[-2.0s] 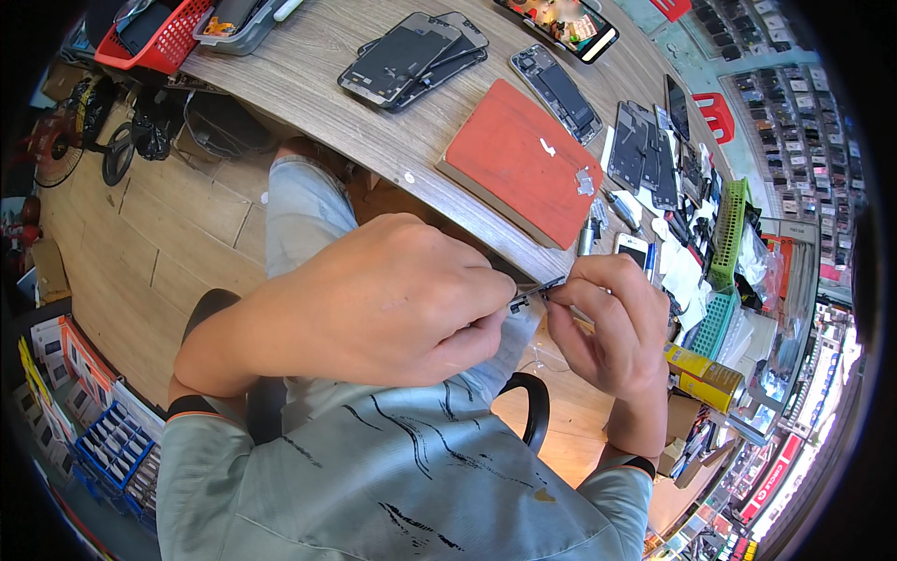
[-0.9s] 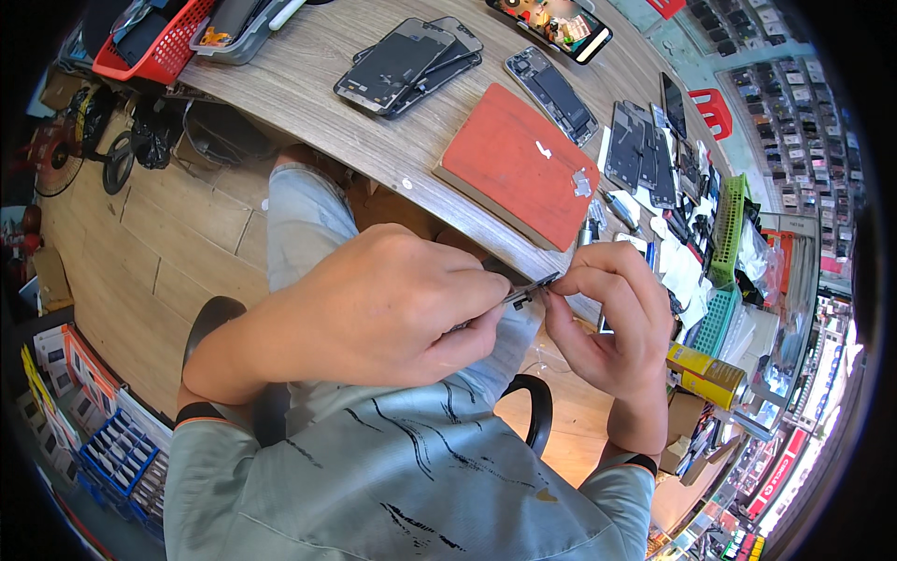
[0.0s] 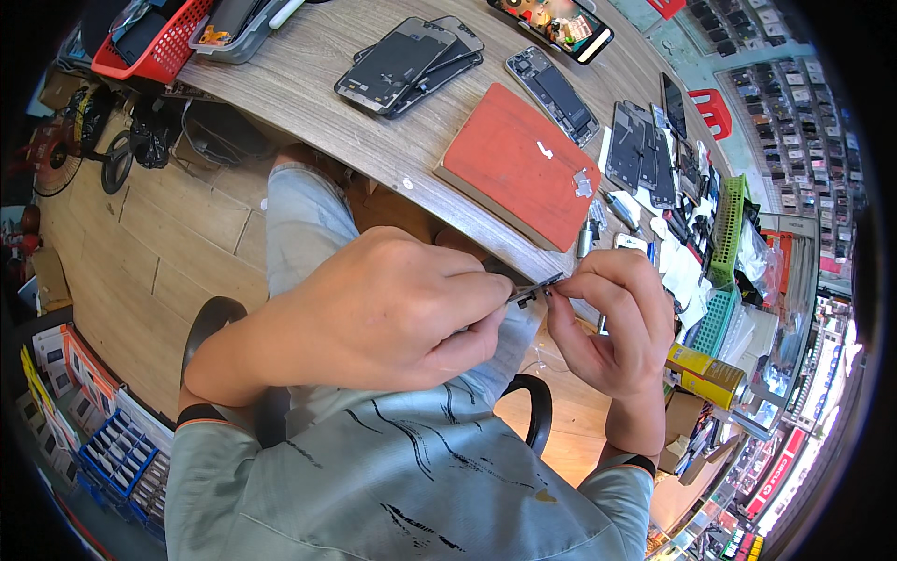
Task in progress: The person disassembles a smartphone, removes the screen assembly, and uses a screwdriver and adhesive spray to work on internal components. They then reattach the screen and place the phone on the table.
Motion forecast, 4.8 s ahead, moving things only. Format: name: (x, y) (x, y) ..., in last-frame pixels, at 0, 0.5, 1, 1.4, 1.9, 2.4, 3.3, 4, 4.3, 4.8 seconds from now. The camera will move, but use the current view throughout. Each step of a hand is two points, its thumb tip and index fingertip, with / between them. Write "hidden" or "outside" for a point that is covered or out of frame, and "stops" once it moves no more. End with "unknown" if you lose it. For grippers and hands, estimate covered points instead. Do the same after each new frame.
black phone screen assembly: (505, 303) (497, 303) (497, 326) (495, 325) (489, 315) (492, 322) (499, 326) (498, 324) (499, 322) (496, 339)
left hand: (479, 314)/(493, 296) (486, 317)/(494, 300) (483, 318)/(488, 305) (481, 316)/(486, 299) (478, 321)/(491, 301) (487, 332)/(495, 309) (491, 335)/(504, 309) (486, 335)/(502, 312) (489, 338)/(499, 319) (488, 340)/(497, 319)
right hand: (558, 289)/(571, 283) (560, 292)/(576, 286) (556, 301)/(581, 280) (551, 314)/(557, 298) (549, 310)/(563, 298) (553, 317)/(569, 299) (557, 319)/(576, 305) stops

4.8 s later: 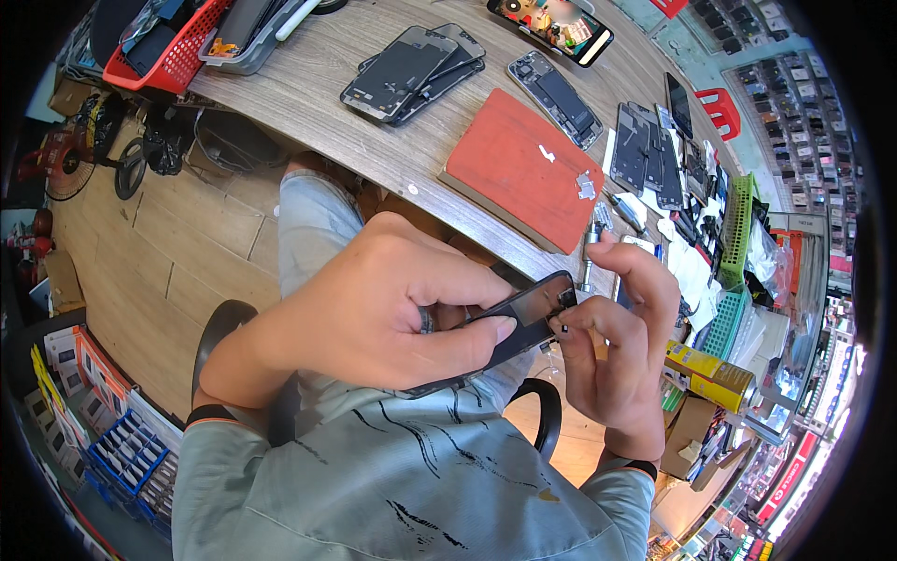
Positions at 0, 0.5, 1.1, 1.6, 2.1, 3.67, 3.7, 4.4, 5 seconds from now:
black phone screen assembly: (498, 339) (499, 324) (481, 352) (486, 338) (492, 318) (484, 354) (484, 352) (464, 344) (461, 344)
small black flex cable: hidden hidden (555, 341) (546, 313) (546, 317) (552, 328) (552, 326) (549, 338) (539, 332)
left hand: (488, 340)/(497, 319) (489, 337)/(499, 318) (486, 334)/(489, 321) (489, 325)/(495, 313) (499, 322)/(498, 318) (492, 330)/(494, 323) (492, 329)/(494, 322) (489, 317)/(492, 313) (478, 308)/(483, 314)
right hand: (555, 323)/(571, 308) (556, 327)/(568, 307) (553, 327)/(571, 327) (546, 322)/(566, 300) (555, 328)/(564, 304) (554, 336)/(570, 315) (554, 334)/(570, 314) (553, 333)/(562, 324) (544, 344)/(551, 322)

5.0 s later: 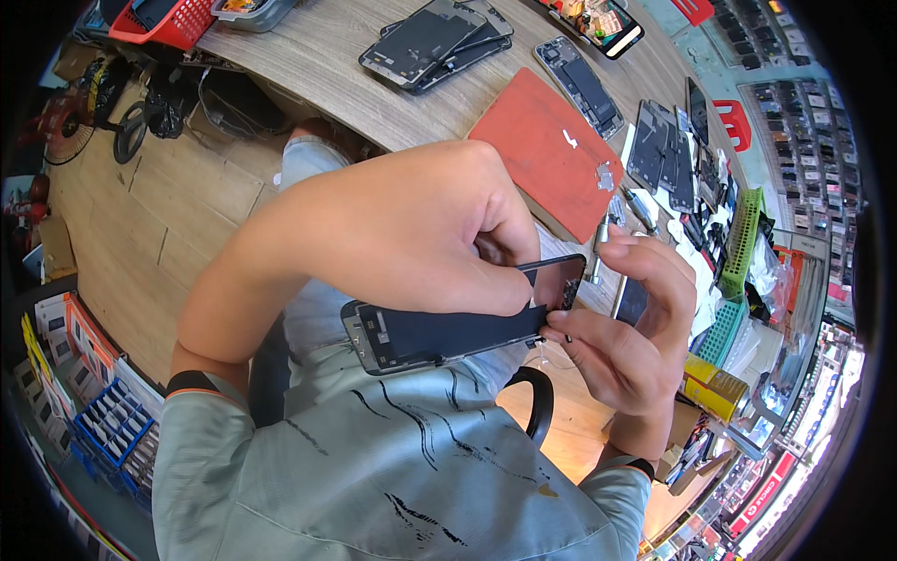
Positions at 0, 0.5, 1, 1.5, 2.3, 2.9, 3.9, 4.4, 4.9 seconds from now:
black phone screen assembly: (469, 328) (472, 332) (464, 305) (464, 295) (469, 290) (464, 288) (472, 300) (516, 335) (573, 317)
small black flex cable: (551, 321) (560, 337) (556, 336) (554, 336) (562, 334) (553, 319) (566, 324) (580, 334) (592, 336)
left hand: (492, 291)/(496, 298) (494, 310)/(504, 307) (512, 290)/(498, 297) (521, 282)/(499, 293) (521, 278)/(522, 291) (512, 269)/(488, 280) (522, 274)/(491, 282) (517, 307)/(491, 302) (530, 312)/(511, 308)
right hand: (553, 334)/(565, 311) (550, 342)/(565, 336) (545, 340)/(566, 337) (543, 339)/(565, 335) (540, 352)/(570, 352) (551, 336)/(563, 302) (570, 321)/(575, 315) (579, 336)/(588, 321) (575, 325)/(588, 336)

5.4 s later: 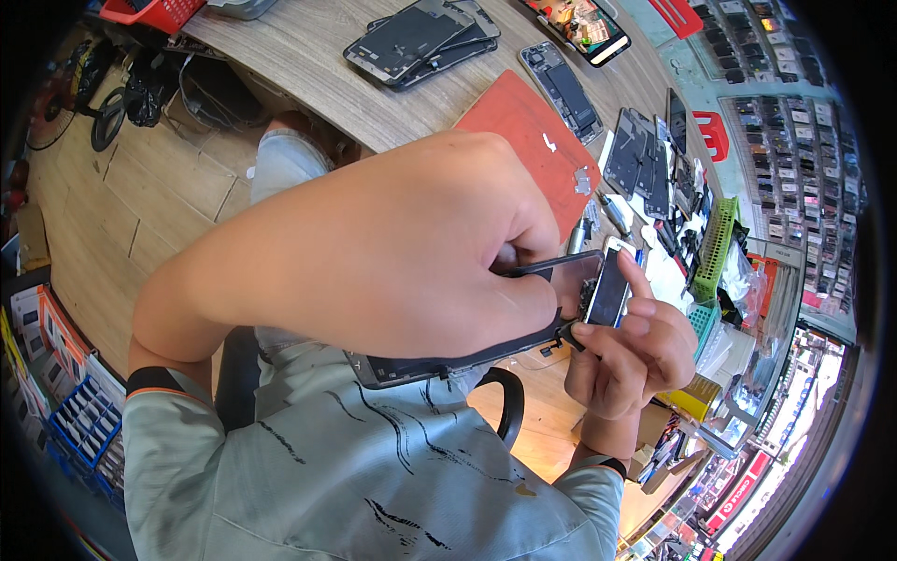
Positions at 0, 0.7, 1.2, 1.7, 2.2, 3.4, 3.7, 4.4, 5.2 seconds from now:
black phone screen assembly: (498, 341) (472, 320) (473, 314) (472, 313) (467, 304) (368, 73) outside (356, 3) outside
small black flex cable: (572, 335) (579, 339) (586, 342) (590, 349) (596, 367) (550, 220) (544, 223) (545, 232) (547, 231)
left hand: (513, 296)/(492, 303) (518, 287)/(506, 300) (515, 279)/(522, 286) (518, 280)/(523, 283) (509, 275)/(518, 276) (374, 45)/(395, 38) outside outside (432, 56)/outside
right hand: (562, 317)/(573, 329) (571, 323)/(586, 331) (605, 340)/(600, 344) (592, 321)/(599, 346) (588, 340)/(612, 365) (539, 221)/(566, 218) (538, 228)/(553, 219) (534, 234)/(553, 227) (540, 233)/(557, 226)

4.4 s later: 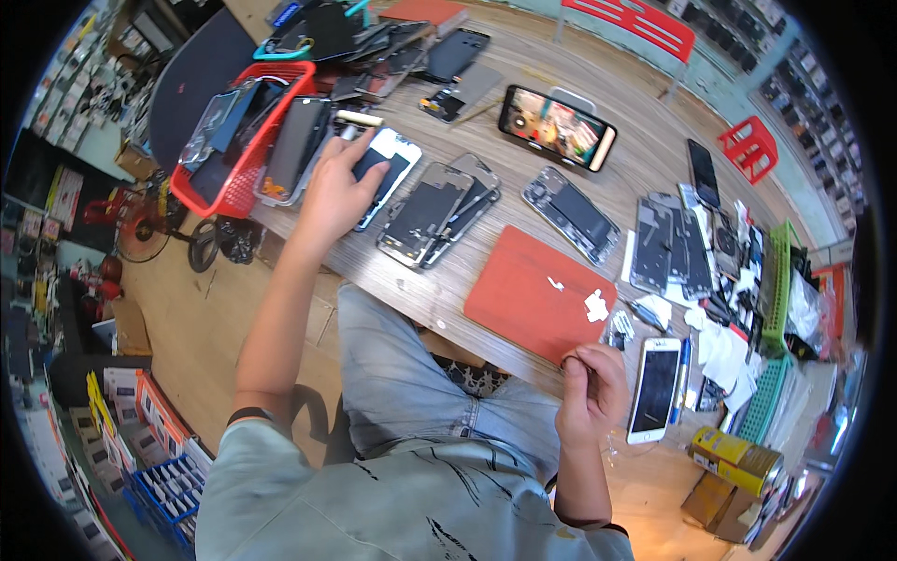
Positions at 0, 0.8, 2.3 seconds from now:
small black flex cable: (572, 358) (572, 357) (526, 412)
black phone screen assembly: (425, 212) (432, 202) (482, 416)
left hand: (381, 165)/(371, 129) (449, 221)/(416, 168) (503, 419)/(511, 372)
right hand: (564, 360)/(576, 352) (568, 359)/(580, 351) (532, 418)/(540, 410)

